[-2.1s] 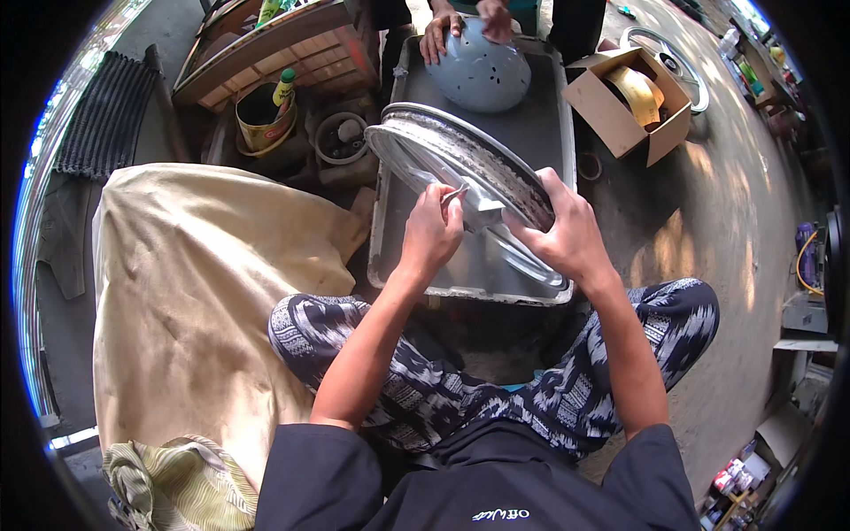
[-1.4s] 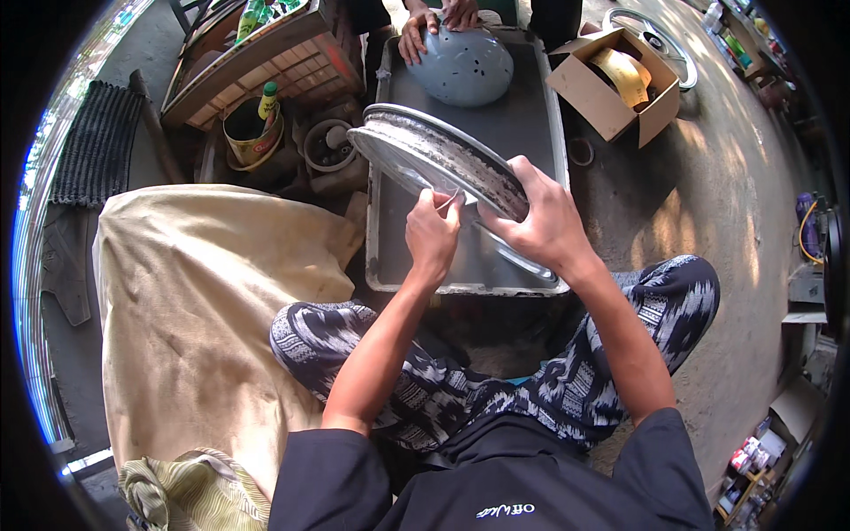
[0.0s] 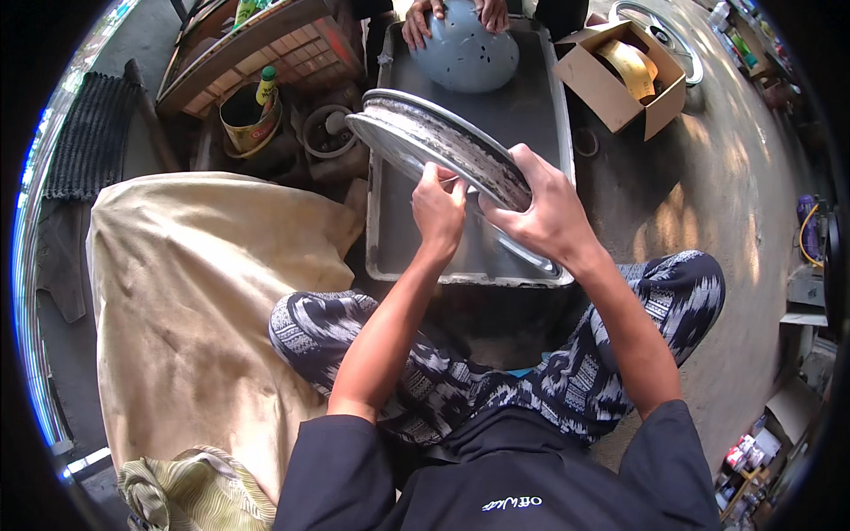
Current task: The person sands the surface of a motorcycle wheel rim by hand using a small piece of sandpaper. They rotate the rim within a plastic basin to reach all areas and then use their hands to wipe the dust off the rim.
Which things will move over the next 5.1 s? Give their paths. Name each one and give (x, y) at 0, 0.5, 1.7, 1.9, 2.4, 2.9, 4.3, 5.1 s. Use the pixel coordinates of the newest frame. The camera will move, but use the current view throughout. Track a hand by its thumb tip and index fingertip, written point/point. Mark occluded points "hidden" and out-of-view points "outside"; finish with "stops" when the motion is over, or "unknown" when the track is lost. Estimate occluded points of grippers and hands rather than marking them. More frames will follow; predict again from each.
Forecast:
silver motorcycle wheel rim: (454, 170) (458, 169) (464, 166) (453, 169) (460, 169) (459, 173) (516, 171) (509, 176)
reddish sandpaper piece: (450, 181) (448, 180) (448, 187) (451, 186) (455, 193) (434, 183) (468, 183) (472, 202)
left hand: (466, 177)/(452, 180) (466, 174)/(441, 176) (455, 187)/(446, 187) (459, 184)/(453, 183) (463, 189)/(456, 190) (440, 180)/(431, 182) (480, 176)/(469, 183) (475, 184)/(465, 197)
right hand: (496, 202)/(515, 170) (496, 202)/(516, 169) (499, 198)/(516, 161) (494, 201)/(512, 162) (500, 198)/(516, 166) (490, 196)/(516, 169) (563, 142)/(539, 137) (551, 155)/(529, 159)

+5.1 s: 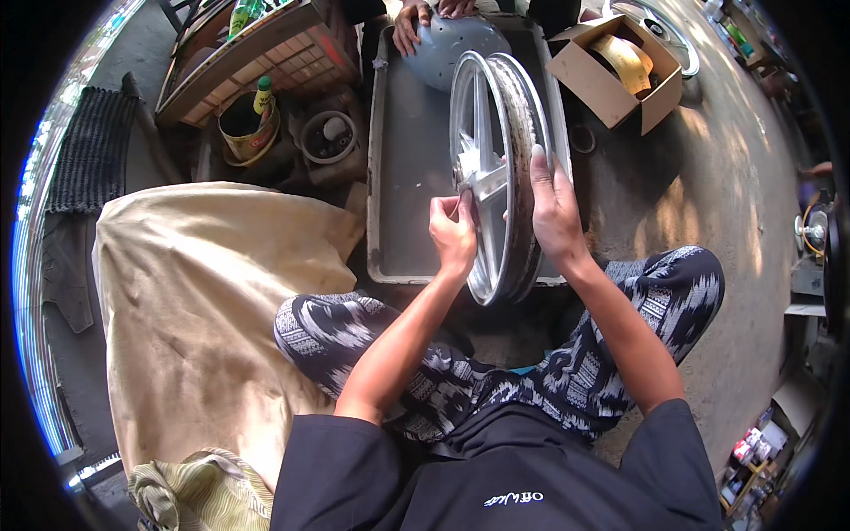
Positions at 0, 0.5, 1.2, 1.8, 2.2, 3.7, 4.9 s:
silver motorcycle wheel rim: (498, 175) (493, 174) (496, 172) (494, 173) (494, 175) (449, 189) (453, 189)
reddish sandpaper piece: (465, 202) (461, 197) (465, 185) (461, 194) (464, 191) (455, 223) (453, 230)
left hand: (467, 184)/(458, 198) (462, 182)/(455, 196) (462, 168)/(452, 184) (462, 166)/(452, 185) (461, 152)/(446, 169) (427, 177)/(419, 189) (430, 187)/(421, 193)
right hand: (538, 153)/(518, 157) (531, 146)/(510, 155) (530, 146)/(513, 159) (531, 148)/(515, 155) (527, 147)/(509, 154) (476, 176)/(474, 185) (477, 175)/(474, 183)

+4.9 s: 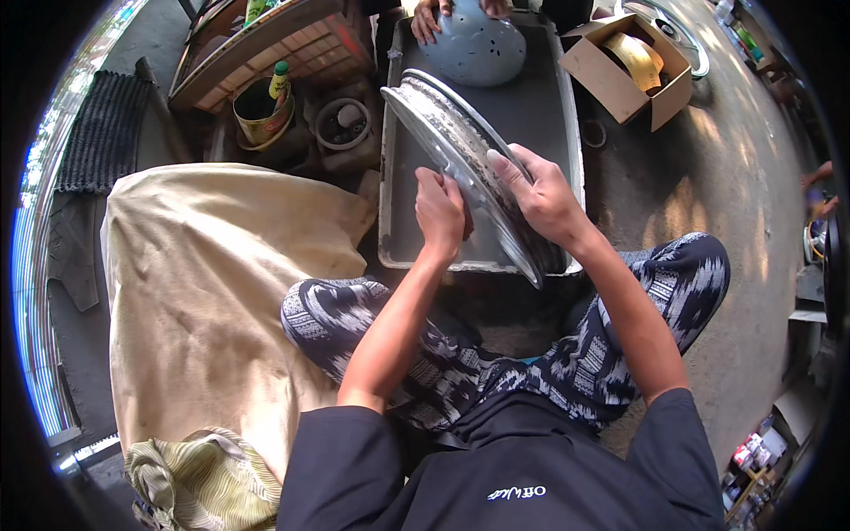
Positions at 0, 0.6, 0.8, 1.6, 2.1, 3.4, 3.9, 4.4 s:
silver motorcycle wheel rim: (470, 173) (471, 174) (472, 173) (475, 172) (474, 172) (476, 168) (486, 170) (490, 173)
reddish sandpaper piece: (466, 218) (462, 216) (468, 221) (461, 218) (456, 208) (451, 235) (474, 225) (507, 303)
left hand: (445, 174)/(436, 180) (447, 176)/(437, 183) (452, 179)/(441, 185) (452, 173)/(442, 183) (442, 173)/(433, 177) (445, 224)/(443, 224) (452, 196)/(451, 196) (487, 277)/(491, 285)

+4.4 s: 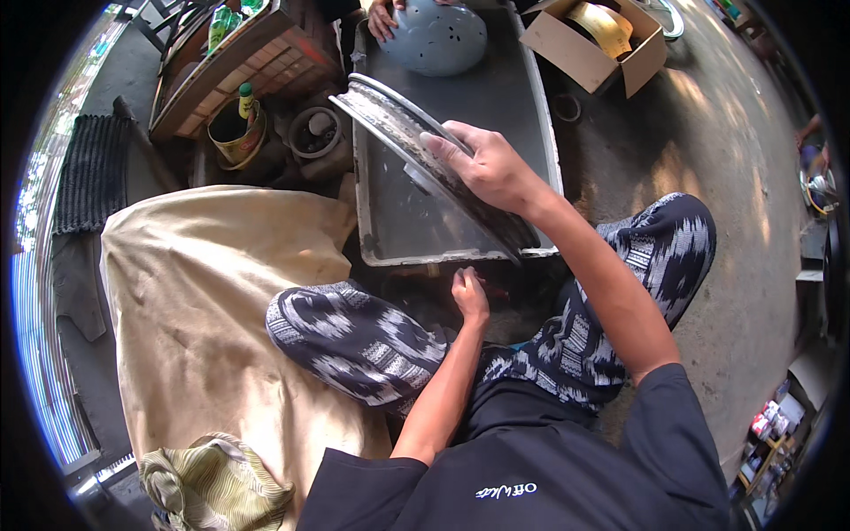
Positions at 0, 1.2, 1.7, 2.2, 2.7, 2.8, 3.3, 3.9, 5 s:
silver motorcycle wheel rim: (433, 162) (438, 156) (440, 150) (446, 150) (420, 157) (414, 160) (411, 160) (409, 167) (416, 165)
black sanding pad: hidden (492, 265) (427, 177) (422, 159) (420, 166) (412, 163) (422, 166) (406, 156) (404, 169)
left hand: (468, 264)/(474, 271) (469, 263)/(477, 253) (408, 162)/(450, 185) (423, 162)/(423, 169) (421, 166)/(412, 179) (416, 165)/(408, 178) (424, 164)/(404, 176) (416, 155)/(392, 164) (439, 194)/(407, 159)
right hand: (425, 140)/(424, 149) (432, 136)/(432, 146) (458, 113)/(459, 128) (482, 117)/(475, 129) (436, 127)/(441, 145) (426, 136)/(433, 152) (428, 137)/(434, 151) (436, 143)/(439, 152) (436, 147)/(439, 157)

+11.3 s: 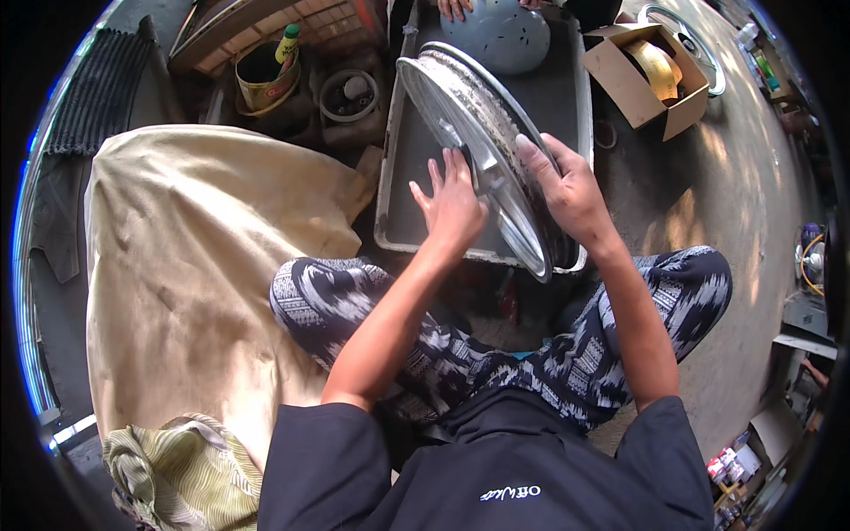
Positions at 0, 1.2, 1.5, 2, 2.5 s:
silver motorcycle wheel rim: (487, 158) (491, 158) (489, 158) (482, 150) (478, 140)
black sanding pad: (464, 158) (478, 178) (461, 148) (464, 161) (454, 146)
left hand: (473, 205)/(456, 151) (508, 236)/(478, 177) (496, 198)/(456, 152) (494, 218)/(469, 163) (478, 200)/(458, 146)
right hand: (523, 145)/(518, 159) (527, 148)/(520, 158) (519, 138)/(512, 150) (507, 213)/(527, 179) (514, 254)/(543, 227)

